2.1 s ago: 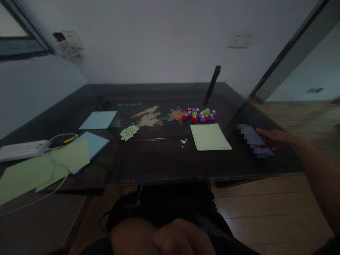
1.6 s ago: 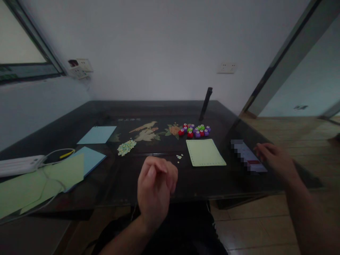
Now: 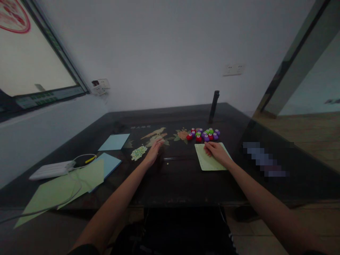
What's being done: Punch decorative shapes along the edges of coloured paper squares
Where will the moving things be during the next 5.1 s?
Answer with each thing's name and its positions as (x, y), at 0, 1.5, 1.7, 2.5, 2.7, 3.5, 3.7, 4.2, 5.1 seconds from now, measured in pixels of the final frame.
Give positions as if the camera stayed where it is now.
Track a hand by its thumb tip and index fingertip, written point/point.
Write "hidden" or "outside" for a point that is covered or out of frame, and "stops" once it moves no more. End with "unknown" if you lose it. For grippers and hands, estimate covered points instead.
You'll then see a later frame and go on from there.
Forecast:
stack of light green punched paper squares: (211, 158) (211, 158) (211, 158) (211, 158) (211, 158) (216, 156) (215, 155) (199, 142) (198, 144)
left hand: (160, 143)/(162, 139) (159, 141)/(163, 143) (157, 142)/(161, 144) (193, 154)/(195, 150) (205, 160)/(205, 151) (207, 164)/(206, 154) (206, 164)/(206, 154) (188, 140)/(186, 131) (187, 141)/(183, 131)
right hand: (204, 142)/(205, 149) (203, 143)/(204, 150) (203, 143)/(204, 150) (219, 129)/(217, 134) (222, 138)/(221, 139) (214, 142)/(217, 141) (215, 145)/(217, 142) (207, 137)/(209, 132) (203, 140)/(204, 135)

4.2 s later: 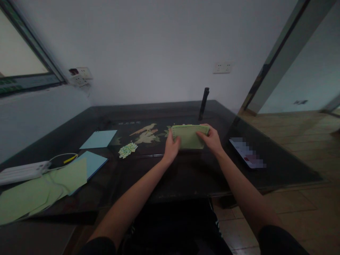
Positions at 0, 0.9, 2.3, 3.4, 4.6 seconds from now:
right hand: (198, 132)/(199, 128) (194, 135)/(194, 130) (192, 138)/(191, 132) stops

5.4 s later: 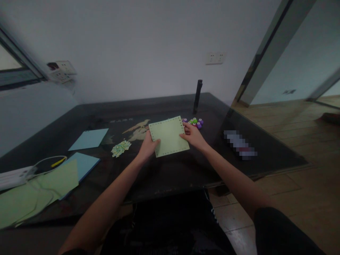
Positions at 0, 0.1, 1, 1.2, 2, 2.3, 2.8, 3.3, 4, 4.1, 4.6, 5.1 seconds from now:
stack of light green punched paper squares: (169, 137) (164, 140) (153, 154) (153, 155) (154, 156) (155, 155) (154, 158) stops
left hand: (160, 140)/(156, 130) (154, 144)/(152, 134) (138, 154)/(142, 145) (137, 155)/(142, 147) (147, 174)/(144, 161) (147, 173)/(146, 163) (146, 173)/(145, 165) (146, 173)/(144, 165) (145, 173)/(144, 166) stops
right hand: (179, 136)/(178, 125) (175, 138)/(174, 126) (165, 152)/(162, 138) (166, 152)/(164, 139) (161, 139)/(161, 136) (157, 140)/(158, 138) (158, 143)/(156, 140) stops

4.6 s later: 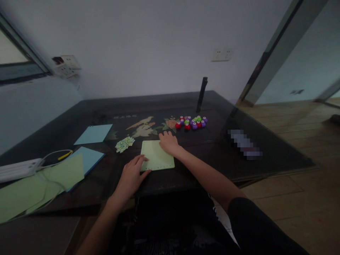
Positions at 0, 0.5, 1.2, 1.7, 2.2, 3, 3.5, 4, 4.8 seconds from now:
bunch of colourful mini craft punches: (192, 123) (192, 123) (192, 123) (192, 123) (192, 123) (192, 123) (192, 123) (194, 123) (178, 126)
left hand: (148, 169)/(148, 162) (147, 169)/(147, 162) (145, 162)/(144, 155) (142, 148)/(140, 140) (144, 148)/(144, 140) (148, 145)/(149, 139) (174, 121)/(175, 119) (194, 120)/(193, 117) (177, 122)/(176, 121)
right hand: (162, 140)/(160, 137) (162, 140)/(160, 139) (165, 134)/(163, 135) (169, 137)/(166, 138) (169, 137)/(166, 136) (166, 138)/(165, 139) (197, 109)/(196, 110) (194, 117)/(193, 116) (178, 119)/(178, 119)

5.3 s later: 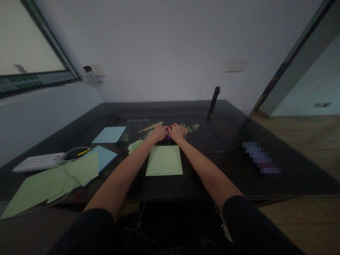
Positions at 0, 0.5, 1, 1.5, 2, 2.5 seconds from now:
left hand: (167, 130)/(167, 129) (163, 124)/(164, 119) (156, 175)/(161, 165) (154, 174)/(158, 167) (153, 170)/(156, 163) (188, 191)/(182, 192)
right hand: (169, 127)/(170, 128) (172, 125)/(169, 124) (181, 167)/(177, 157) (177, 173)/(172, 163) (176, 170)/(174, 161) (187, 178)/(193, 179)

